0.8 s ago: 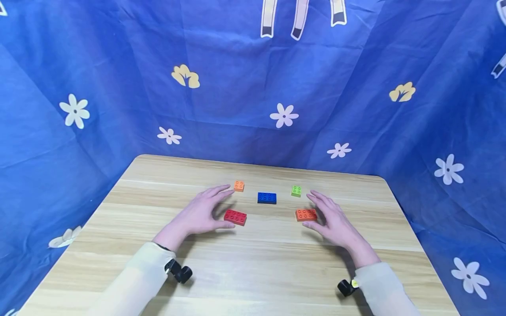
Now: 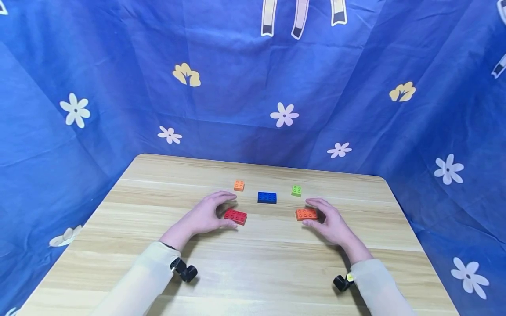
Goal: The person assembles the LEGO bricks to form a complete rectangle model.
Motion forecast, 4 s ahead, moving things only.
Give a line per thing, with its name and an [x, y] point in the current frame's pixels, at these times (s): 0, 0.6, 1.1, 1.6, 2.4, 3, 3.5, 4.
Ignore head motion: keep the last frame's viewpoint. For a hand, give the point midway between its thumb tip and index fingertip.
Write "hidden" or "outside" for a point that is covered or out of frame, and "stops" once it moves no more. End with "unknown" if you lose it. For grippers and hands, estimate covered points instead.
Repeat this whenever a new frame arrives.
long red LEGO brick: [235, 217] [235, 217] [235, 216] [239, 215] [244, 216] [249, 215] [253, 216] [254, 216]
long orange LEGO brick: [306, 214] [306, 214] [306, 213] [304, 216] [295, 217] [288, 217] [284, 218] [280, 217]
left hand: [223, 211] [226, 216] [228, 219] [232, 218] [237, 218] [242, 218] [245, 218] [246, 218]
right hand: [292, 212] [291, 212] [290, 213] [287, 216] [278, 218] [270, 218] [266, 218] [262, 218]

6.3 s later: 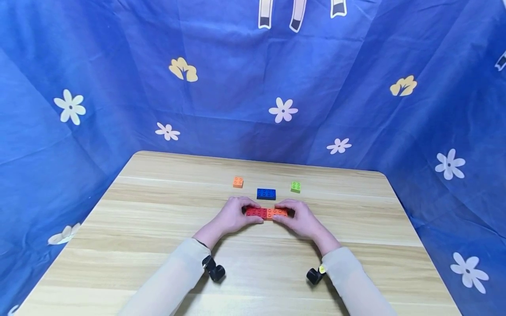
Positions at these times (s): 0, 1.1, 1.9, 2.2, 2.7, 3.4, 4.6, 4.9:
long blue LEGO brick: [266, 194] [266, 194] [267, 195] [267, 195] [267, 194] [270, 194] [271, 206] [269, 209]
right hand: [261, 213] [261, 198] [256, 195] [256, 196] [256, 195] [259, 194] [259, 208] [258, 210]

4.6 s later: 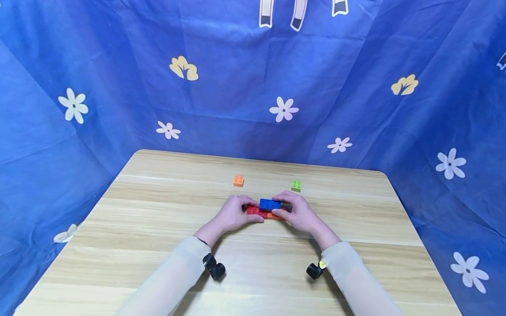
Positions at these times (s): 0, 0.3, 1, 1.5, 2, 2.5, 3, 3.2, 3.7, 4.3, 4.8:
right hand: [259, 206] [258, 209] [256, 211] [257, 211] [256, 210] [257, 210] [256, 212] [256, 212] [257, 212] [270, 201] [279, 191]

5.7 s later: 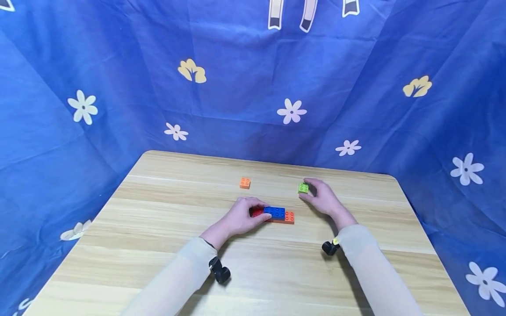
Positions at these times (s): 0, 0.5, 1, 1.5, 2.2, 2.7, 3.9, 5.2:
small lime green LEGO brick: [304, 189] [303, 188] [302, 193] [298, 201] [290, 213] stops
left hand: [257, 212] [257, 212] [257, 212] [257, 211] [257, 212] [257, 212] [257, 212] [243, 194]
right hand: [289, 187] [288, 188] [287, 193] [282, 202] [274, 214] stops

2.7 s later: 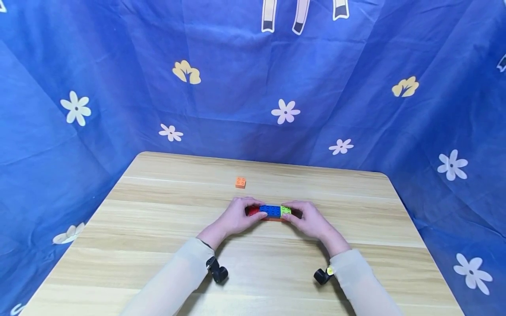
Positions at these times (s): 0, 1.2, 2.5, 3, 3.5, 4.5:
left hand: [253, 211] [253, 210] [239, 193] [234, 186] stops

